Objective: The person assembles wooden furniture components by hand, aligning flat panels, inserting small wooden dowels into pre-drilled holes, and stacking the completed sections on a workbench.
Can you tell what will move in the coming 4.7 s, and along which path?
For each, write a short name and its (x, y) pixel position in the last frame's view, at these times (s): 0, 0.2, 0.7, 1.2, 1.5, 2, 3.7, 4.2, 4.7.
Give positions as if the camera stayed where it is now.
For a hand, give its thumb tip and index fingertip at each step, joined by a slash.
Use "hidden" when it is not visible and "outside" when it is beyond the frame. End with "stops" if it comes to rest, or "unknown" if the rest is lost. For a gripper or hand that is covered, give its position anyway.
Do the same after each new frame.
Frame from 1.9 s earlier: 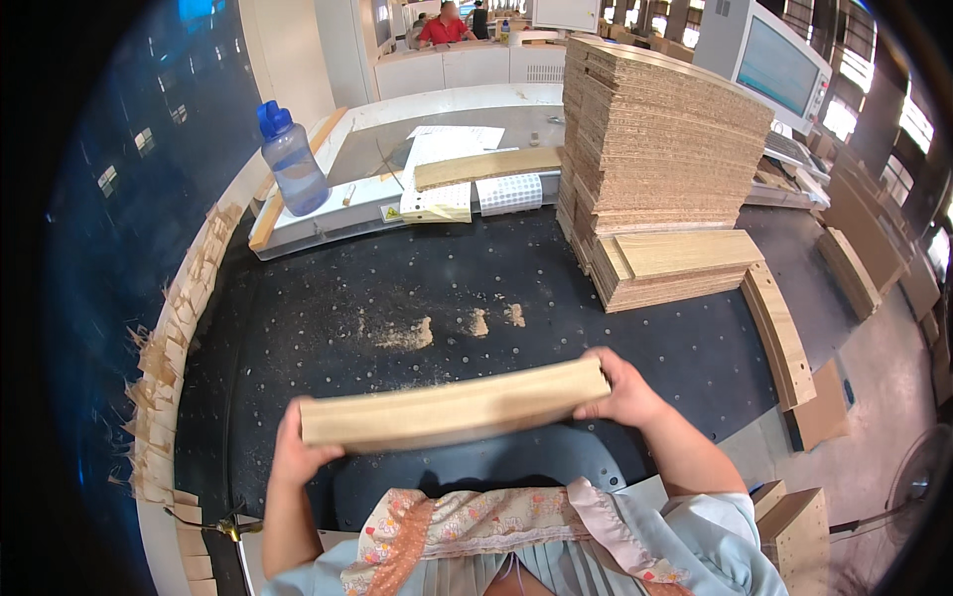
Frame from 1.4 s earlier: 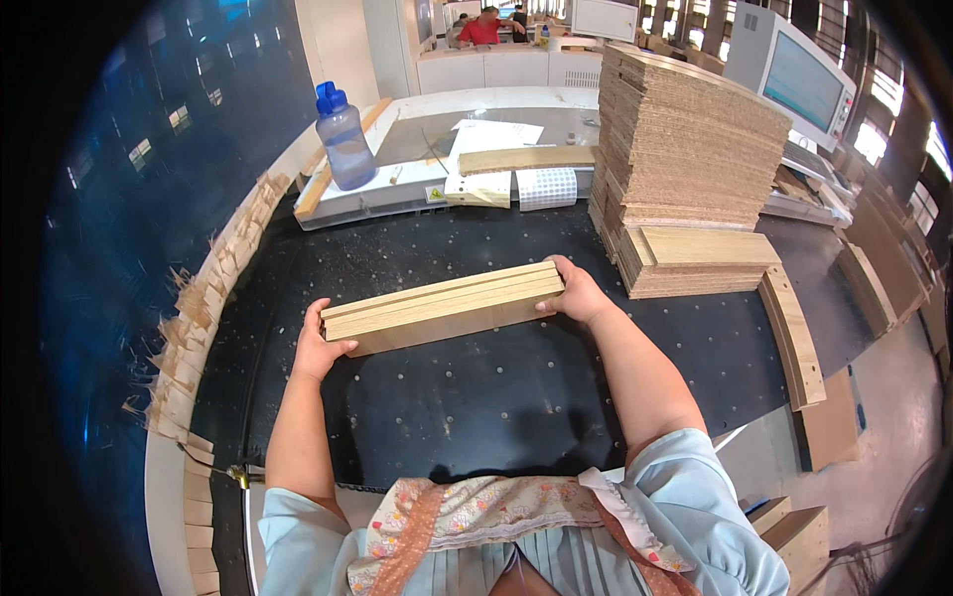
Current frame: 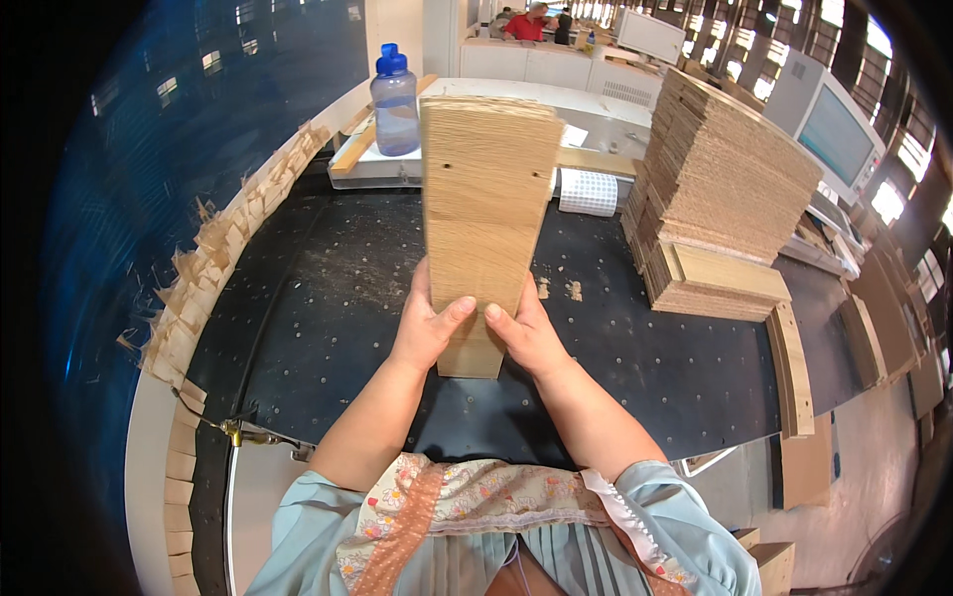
stack of drilled wooden panels: (482, 231) (489, 228) (493, 237) (482, 241) (491, 240) (433, 244) (466, 260) (443, 271) (540, 277)
left hand: (474, 298)/(452, 253) (477, 301)/(454, 252) (471, 297)/(450, 245) (485, 311)/(459, 265) (497, 316)/(467, 267) (463, 272)/(472, 262) (481, 268)/(523, 286) (487, 274)/(528, 305) (513, 298)/(501, 210)
right hand: (488, 310)/(500, 258) (490, 306)/(511, 249) (501, 292)/(513, 247) (498, 327)/(511, 276) (491, 336)/(511, 283) (555, 339)/(584, 261) (536, 353)/(534, 321) (521, 355)/(498, 343) (681, 277)/(624, 271)

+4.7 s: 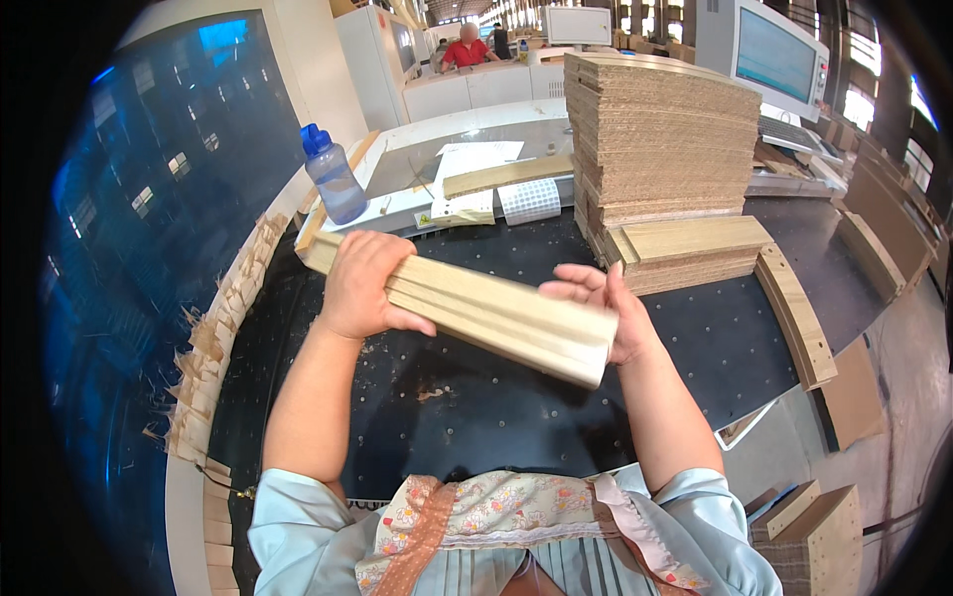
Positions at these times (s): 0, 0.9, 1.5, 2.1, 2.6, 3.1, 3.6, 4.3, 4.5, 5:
stack of drilled wooden panels: (462, 305) (459, 266) (594, 247) (718, 282) (766, 293) (740, 285) (689, 273) (631, 255) (627, 249) (650, 265)
yellow air blow gun: (246, 492) (246, 492) (246, 492) (256, 482) (410, 516) (325, 523) (341, 523) (280, 558) (353, 568) (312, 515)
left hand: (435, 332)/(409, 256) (427, 344)/(394, 294) (502, 411)/(456, 337) (277, 488)/(262, 474) (400, 535)/(400, 525) (328, 553)/(326, 554) (340, 557)/(339, 554) (304, 586)/(302, 584) (356, 585)/(356, 575) (323, 531)/(323, 525)
right hand: (614, 262)/(556, 273) (472, 369)/(474, 319) (559, 377)/(567, 328) (688, 345)/(699, 311) (725, 361)/(734, 318) (708, 351)/(714, 308) (655, 353)/(662, 308) (610, 340)/(616, 295) (600, 336)/(614, 290) (622, 348)/(639, 309)

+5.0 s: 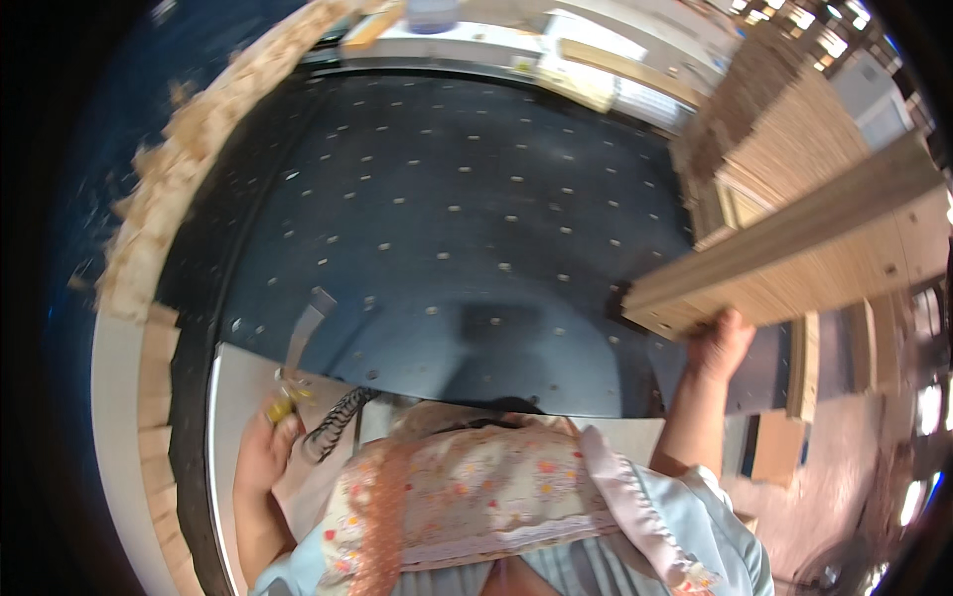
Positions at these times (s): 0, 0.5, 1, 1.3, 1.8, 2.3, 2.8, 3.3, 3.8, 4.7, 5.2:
stack of drilled wooden panels: (782, 256) (745, 239) (719, 227) (687, 205) (620, 160) (615, 164) (601, 265) (617, 340) (630, 349) (626, 330) (626, 330)
yellow air blow gun: (284, 399) (200, 326) (202, 351) stops
pair of drilled wooden panels: hidden hidden hidden hidden hidden hidden (534, 95) (534, 95) (534, 95) (535, 107) (569, 198)
left hand: (290, 415)/(290, 404) (215, 336)/(209, 323) (295, 373)/(255, 342) (571, 304)/(554, 198) (601, 275)/(582, 225) (602, 289)/(581, 233) (565, 290)/(619, 282) (587, 354)/(659, 322) (606, 380)/(666, 338) (441, 104)/(433, 91) (433, 178)/(438, 162)
right hand: (733, 317)/(738, 281) (711, 303)/(711, 263) (651, 312)/(654, 263) (612, 305)/(628, 256) (591, 293)/(625, 242) (589, 307)/(622, 256) (634, 335)/(600, 314) (654, 410)/(647, 378) (687, 391)/(706, 351) (610, 161)/(627, 139) (690, 251)/(713, 237)

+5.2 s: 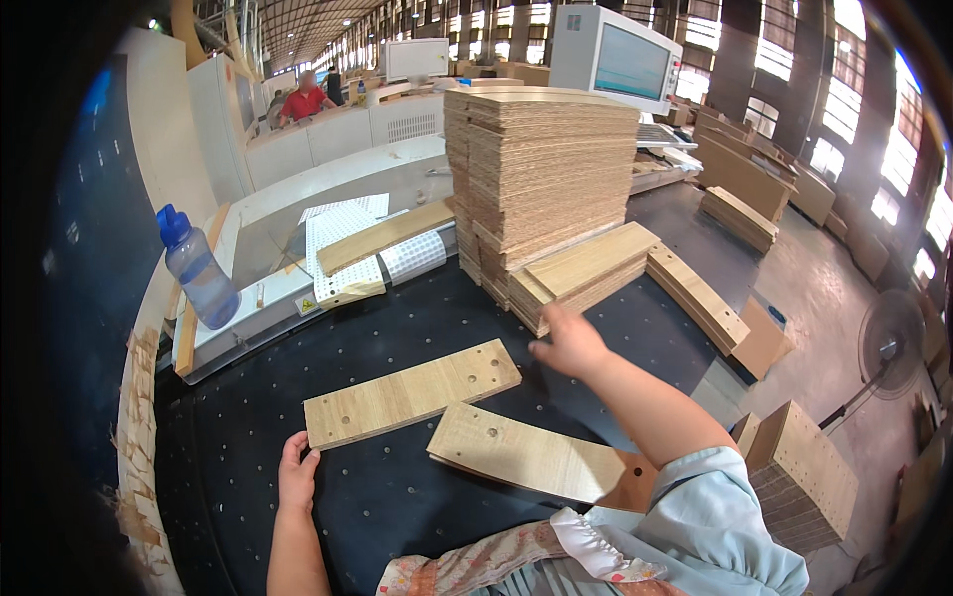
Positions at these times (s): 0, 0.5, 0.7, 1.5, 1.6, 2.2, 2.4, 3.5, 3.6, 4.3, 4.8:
plain wooden panel: (593, 258) (602, 260) (612, 261) (603, 259) (602, 259) (610, 263) (579, 241) (230, 494) (234, 485) (266, 511) (245, 477)
plain wooden panel: hidden (596, 273) (605, 274) (598, 273) (597, 273) (605, 279) (568, 265) hidden hidden hidden (242, 479)
left hand: (313, 449)/(307, 432) (305, 446)/(296, 433) (309, 445)/(300, 433) (308, 449)/(297, 437) (307, 449)/(297, 436) (308, 442)/(295, 428) (297, 425)/(275, 407) (273, 560)/(276, 461) (277, 557)/(284, 458) (247, 525)/(281, 448) (270, 517)/(281, 432)
right hand: (531, 350)/(541, 319) (560, 306)/(573, 283) (596, 283)/(621, 279) (557, 298)/(578, 293) (571, 286)/(576, 289) (585, 293)/(582, 287) (540, 347)/(538, 320) (403, 541)/(386, 519) (406, 537)/(389, 516) (411, 513)/(392, 513) (373, 556)/(340, 479)

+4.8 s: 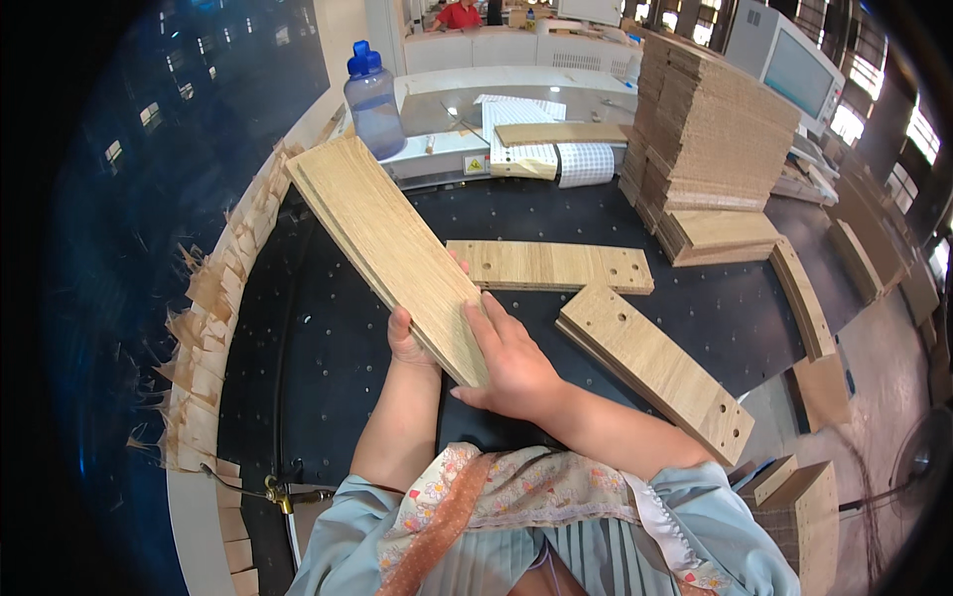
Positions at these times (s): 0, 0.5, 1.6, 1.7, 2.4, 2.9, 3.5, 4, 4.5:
plain wooden panel: (398, 256) (478, 231) (524, 232) (525, 229) (522, 228) (536, 235) (527, 251) (456, 274) (519, 239)
plain wooden panel: (377, 271) (403, 281) (416, 266) (416, 263) (424, 261) (439, 268) (440, 286) (436, 284) (484, 249)
left hand: (393, 311)/(431, 248) (385, 337)/(435, 253) (363, 320)/(451, 257) (363, 323)/(452, 258) (371, 327)/(463, 265) (378, 311)/(479, 262) (372, 292)/(476, 261) (413, 293)/(475, 265) (412, 286)/(443, 240)
right hand: (464, 394)/(476, 303) (592, 365)/(528, 312) (619, 336)/(544, 304) (619, 338)/(544, 305) (621, 345)/(542, 306) (626, 335)/(552, 303) (613, 315)/(543, 290) (503, 387)/(505, 321) (587, 362)/(516, 311)

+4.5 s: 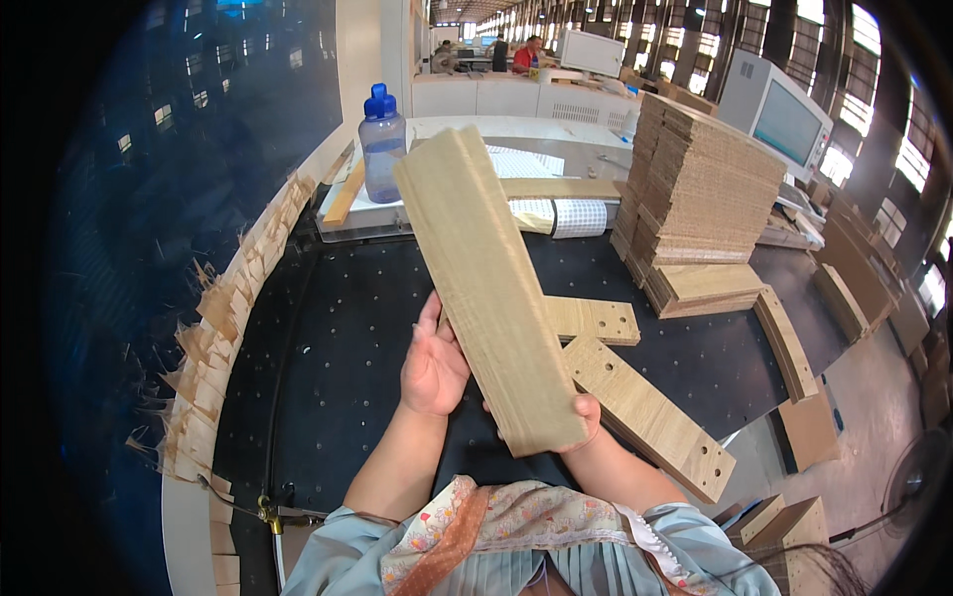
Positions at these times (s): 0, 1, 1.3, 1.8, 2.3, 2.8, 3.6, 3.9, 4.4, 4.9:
plain wooden panel: (521, 291) hidden hidden (451, 304) (417, 248) (395, 262) (371, 250) (372, 250) stops
plain wooden panel: (488, 298) (478, 321) (483, 320) (439, 306) (422, 258) (397, 278) (372, 259) stops
left hand: (422, 327)/(450, 287) (433, 326)/(458, 306) (430, 301)/(447, 288) (453, 288)/(454, 278) (389, 289)/(387, 229) (383, 284)/(392, 252) (380, 259)/(371, 250) (390, 249)/(379, 245) (392, 248)/(376, 257) (391, 242)/(376, 252)
right hand: (579, 405)/(514, 357) (569, 404)/(491, 384) (564, 383)/(493, 362) (488, 418)/(481, 350) (477, 415)/(486, 367) (488, 419)/(490, 383) (491, 422)/(487, 403) (494, 423)/(489, 405) (493, 424)/(487, 407) (490, 427)/(484, 411)

